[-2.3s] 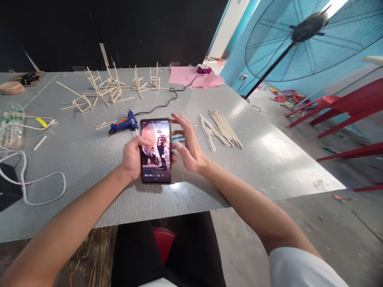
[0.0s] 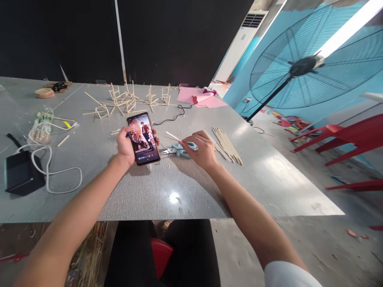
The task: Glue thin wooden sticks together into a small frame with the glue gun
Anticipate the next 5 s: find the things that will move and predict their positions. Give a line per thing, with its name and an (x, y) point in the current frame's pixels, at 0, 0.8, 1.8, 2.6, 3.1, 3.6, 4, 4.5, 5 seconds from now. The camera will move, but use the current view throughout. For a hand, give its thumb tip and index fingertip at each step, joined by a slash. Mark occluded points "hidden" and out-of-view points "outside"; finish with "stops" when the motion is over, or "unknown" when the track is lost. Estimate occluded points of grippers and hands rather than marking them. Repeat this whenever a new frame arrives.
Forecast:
black smartphone: (143, 139) (163, 163) stops
thin wooden stick: (175, 138) (190, 121) (180, 126) (186, 122) (193, 121) (189, 121) (196, 122) (194, 122) (197, 141)
left hand: (132, 127)/(150, 122) (162, 147)/(175, 154) (163, 149)/(175, 157) (163, 149)/(174, 158) (163, 149)/(175, 158) (163, 149)/(175, 158) (164, 149)/(176, 157) (162, 147)/(176, 157) (166, 152)/(178, 158)
right hand: (182, 143)/(182, 144) (190, 133)/(191, 137) (186, 135)/(187, 138) (191, 132)/(191, 138) (192, 132)/(192, 137) (191, 134)/(194, 137) (189, 133)/(192, 136) (187, 134)/(189, 136) (184, 137)/(188, 139)

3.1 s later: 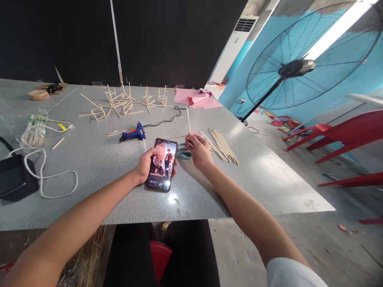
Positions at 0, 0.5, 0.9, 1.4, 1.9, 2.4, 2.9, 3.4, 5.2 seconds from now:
black smartphone: (162, 165) (162, 165) (162, 165) (162, 165) (161, 165) (162, 165) (162, 165) (163, 168) (74, 177)
thin wooden stick: (189, 122) (185, 122) (192, 123) (190, 123) (193, 142) (179, 132) hidden hidden (169, 158)
right hand: (188, 133)/(189, 138) (187, 135)/(190, 137) (186, 134)/(189, 137) (184, 135)/(185, 137) (180, 138)/(185, 140) (176, 149)/(173, 147) (175, 148)/(171, 144) (179, 145)/(176, 139) (182, 141)/(178, 137)

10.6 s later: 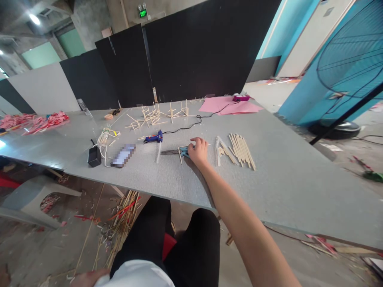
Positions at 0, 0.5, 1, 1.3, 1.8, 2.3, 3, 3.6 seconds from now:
white earbud case: hidden (172, 143) (177, 143) (178, 144) (179, 145) (186, 148) (177, 143) (177, 143)
right hand: (192, 145)/(190, 141) (183, 143)/(180, 141) (180, 141)/(178, 140) (179, 142)/(177, 144) (183, 139)/(185, 148) (193, 134)/(192, 148) (182, 142)/(179, 142) (179, 143)/(181, 145)

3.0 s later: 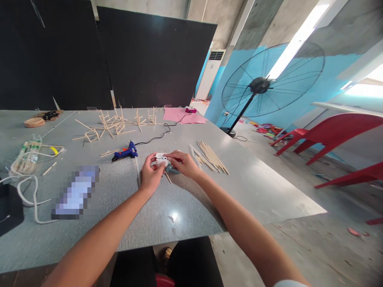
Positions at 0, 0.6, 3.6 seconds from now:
white earbud case: (161, 159) (161, 160) (174, 170)
left hand: (165, 162)/(157, 154) (166, 163)/(161, 154) (179, 176)/(173, 166)

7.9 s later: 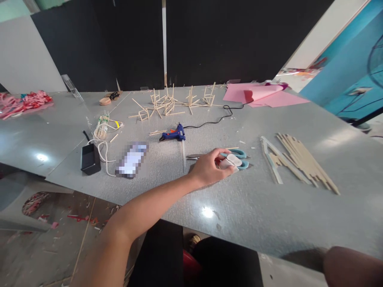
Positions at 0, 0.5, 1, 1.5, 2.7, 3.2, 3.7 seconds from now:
white earbud case: (231, 162) (231, 162) (224, 151) (223, 144) (229, 139) (226, 142) (224, 143)
left hand: (238, 170)/(232, 155) (238, 170)/(232, 155) (234, 156)/(221, 144) (225, 147)/(213, 137) unknown

